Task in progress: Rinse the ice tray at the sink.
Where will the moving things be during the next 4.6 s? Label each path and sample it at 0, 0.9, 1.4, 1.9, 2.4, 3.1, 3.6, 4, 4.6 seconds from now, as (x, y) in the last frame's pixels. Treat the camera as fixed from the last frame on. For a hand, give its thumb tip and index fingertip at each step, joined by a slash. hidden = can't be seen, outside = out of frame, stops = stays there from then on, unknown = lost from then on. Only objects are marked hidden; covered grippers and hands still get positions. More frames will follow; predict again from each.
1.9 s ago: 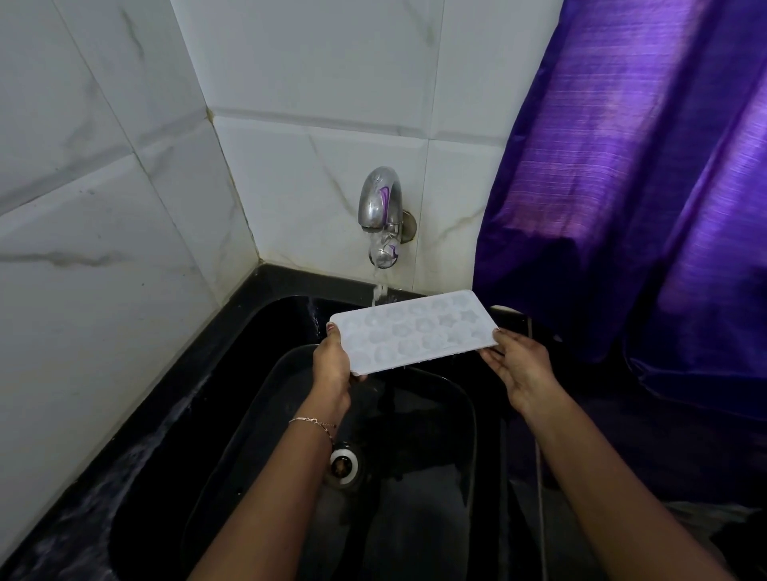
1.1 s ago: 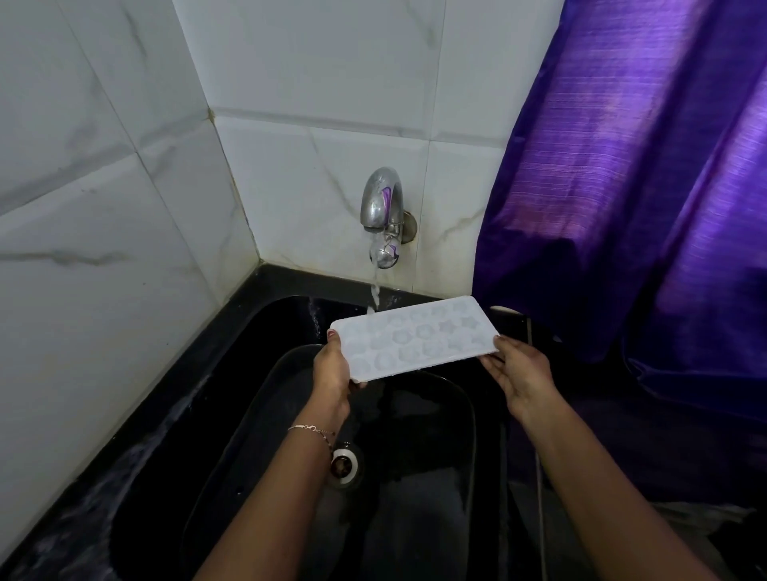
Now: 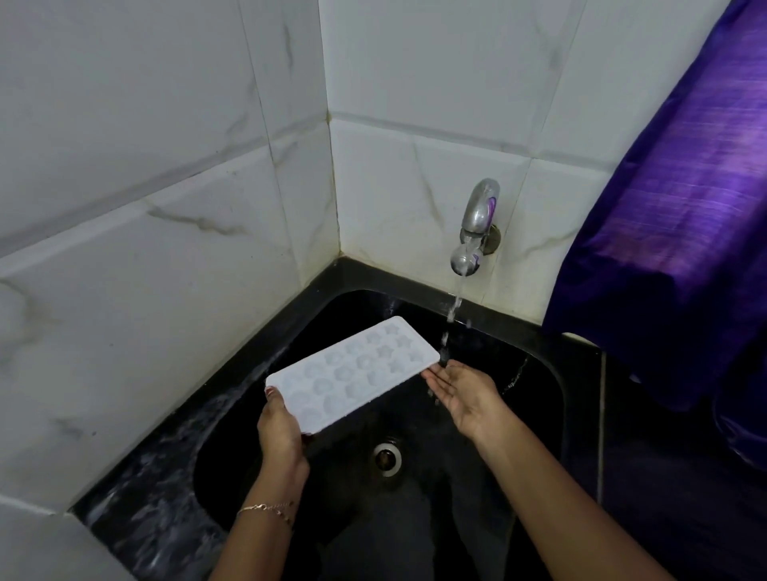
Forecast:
white ice cube tray: (354, 374) (394, 347) (408, 341) (431, 327) (449, 326) (476, 323) (498, 320) (502, 323) (390, 398)
left hand: (273, 386)/(294, 388) (318, 350)/(339, 354) (332, 342)/(352, 346) (355, 322)/(375, 330) (372, 315)/(393, 324) (398, 307)/(419, 317) (418, 299)/(438, 311) (421, 300)/(442, 314) (308, 374)/(333, 386)
right hand: (444, 373)/(440, 362) (475, 350)/(472, 346) (490, 344)/(484, 341) (513, 336)/(507, 331) (532, 339)/(524, 331) (561, 339)/(552, 333) (586, 345)/(578, 338) (591, 351)/(581, 344) (510, 334)/(498, 331)

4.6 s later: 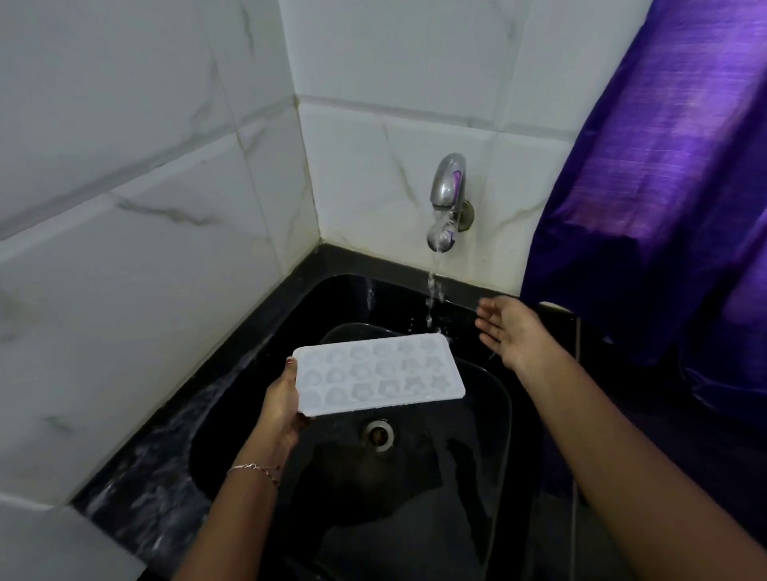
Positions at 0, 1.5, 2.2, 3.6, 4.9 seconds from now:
white ice cube tray: (376, 374) (364, 366) (403, 396) (407, 414) (411, 416)
left hand: (294, 356)/(320, 367) (276, 352)/(302, 360) (313, 375)/(340, 384) (316, 383)/(344, 395) (323, 378)/(351, 394)
right hand: (487, 305)/(476, 302) (447, 302)/(436, 305) (480, 381)/(464, 360) (483, 409)/(470, 384) (461, 401)/(441, 396)

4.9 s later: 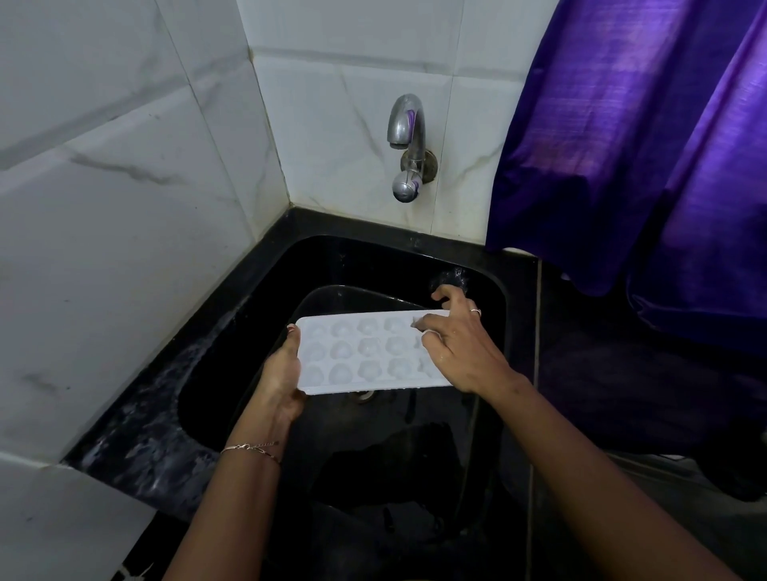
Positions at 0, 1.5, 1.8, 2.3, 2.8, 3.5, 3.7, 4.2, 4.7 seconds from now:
white ice cube tray: (385, 351) (386, 346) (384, 346) (389, 344) (395, 344) (396, 345) (396, 346) (409, 343) (412, 341)
left hand: (298, 322)/(326, 336) (298, 317)/(327, 329) (298, 316)/(327, 330) (300, 313)/(332, 326) (300, 319)/(331, 330) (305, 316)/(335, 330) (305, 317)/(335, 331) (313, 315)/(343, 328) (315, 313)/(345, 325)
right hand: (428, 331)/(411, 331) (414, 330)/(390, 325) (415, 330)/(393, 325) (420, 326)/(398, 325) (382, 337)/(368, 325) (393, 334)/(376, 327) (392, 335)/(375, 325) (371, 338)/(361, 331) (375, 333)/(361, 327)

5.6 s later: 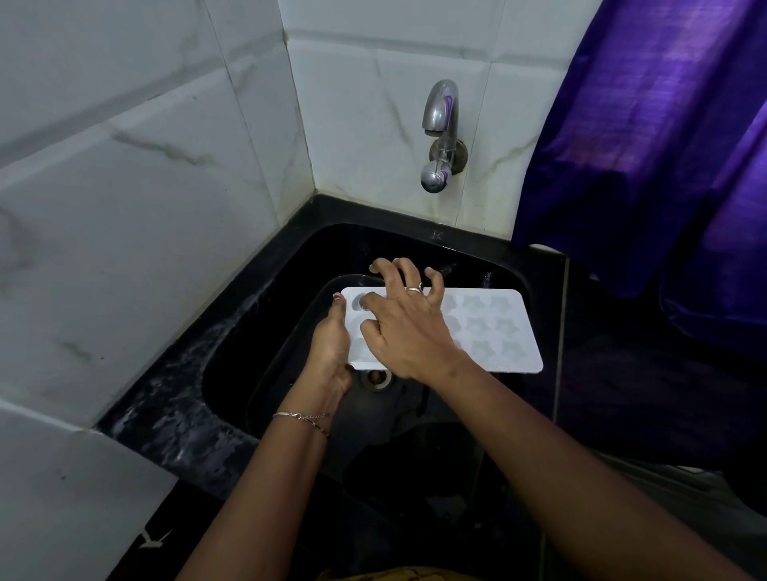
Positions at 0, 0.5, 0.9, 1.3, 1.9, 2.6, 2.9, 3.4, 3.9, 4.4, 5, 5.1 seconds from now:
white ice cube tray: (440, 328) (417, 326) (404, 323) (400, 322) (398, 326) (405, 316) (410, 319) stops
left hand: (339, 295)/(366, 308) (324, 294)/(356, 306) (312, 300)/(345, 311) (311, 298)/(341, 308) (311, 300)/(341, 310) (317, 290)/(350, 299) (317, 284)/(359, 297) (324, 293)/(362, 304) (318, 294)/(351, 306) stops
right hand: (372, 319)/(368, 314) (411, 313)/(393, 286) (477, 318)/(467, 316) (482, 308)/(464, 313) (475, 309)/(456, 308) (464, 292)/(437, 310) (466, 294)/(443, 315) (472, 290)/(450, 310) (419, 308)/(415, 327) (426, 323)/(408, 323) (437, 328)/(412, 315) (426, 327)/(401, 313)

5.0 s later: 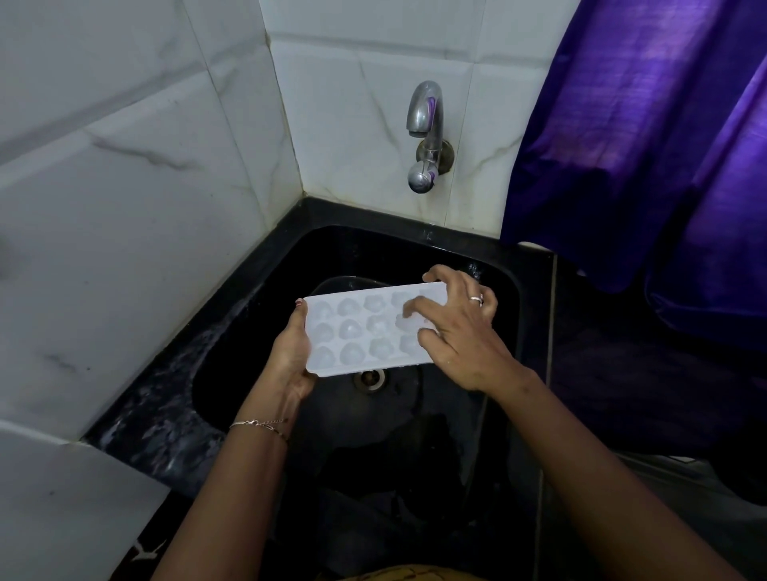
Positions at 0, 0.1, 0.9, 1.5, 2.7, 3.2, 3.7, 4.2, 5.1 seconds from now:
white ice cube tray: (393, 325) (398, 323) (402, 325) (402, 331) (411, 327) (415, 323) (417, 324) (388, 325) (375, 323)
left hand: (304, 297)/(339, 310) (306, 294)/(342, 307) (307, 291)/(345, 304) (309, 295)/(347, 308) (313, 291)/(357, 303) (322, 290)/(365, 300) (323, 292)/(366, 303) (295, 297)/(334, 307) (281, 295)/(319, 305)
right hand: (427, 328)/(401, 316) (415, 327)/(391, 314) (398, 332)/(376, 327) (397, 337)/(373, 323) (377, 343)/(361, 334) (347, 346)/(337, 333) (349, 343)/(335, 339) (464, 336)/(459, 319) (442, 357)/(440, 334)

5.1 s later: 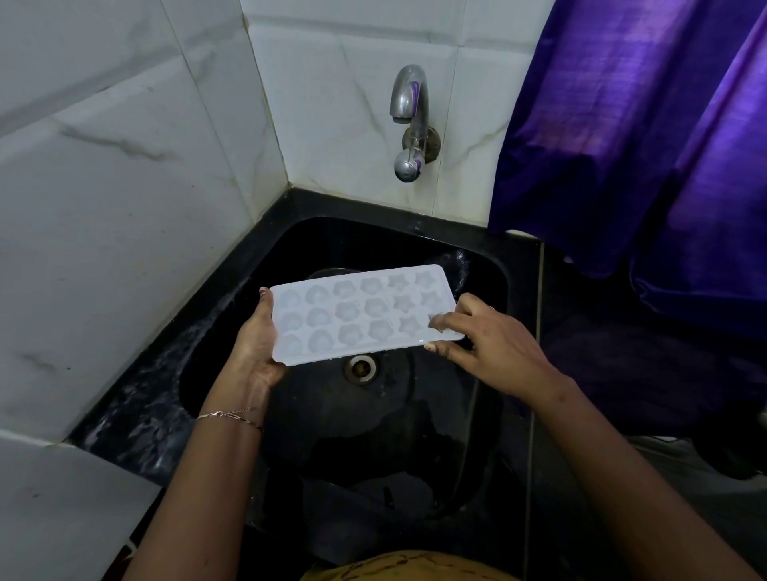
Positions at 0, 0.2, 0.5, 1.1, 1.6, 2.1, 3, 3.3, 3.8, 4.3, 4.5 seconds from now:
white ice cube tray: (363, 314) (364, 313) (363, 309) (370, 308) (369, 312) (370, 312) (374, 307) (383, 308) (383, 310) (390, 306) (394, 307)
left hand: (267, 288)/(306, 297) (268, 289)/(307, 296) (268, 287)/(308, 294) (277, 288)/(312, 296) (274, 290)/(312, 299) (273, 291)/(311, 301) (275, 284)/(315, 292) (285, 283)/(323, 294) (285, 281)/(325, 295) (286, 279)/(332, 289) (291, 275)/(338, 288)
right hand: (431, 346)/(429, 323) (429, 345)/(432, 326) (426, 339)/(433, 307) (420, 315)/(411, 320) (422, 324)/(410, 322) (387, 341)/(384, 335) (401, 334)/(387, 317) (383, 349)/(366, 339) (382, 354)/(363, 344) (375, 337)/(351, 334) (366, 346)/(343, 343)

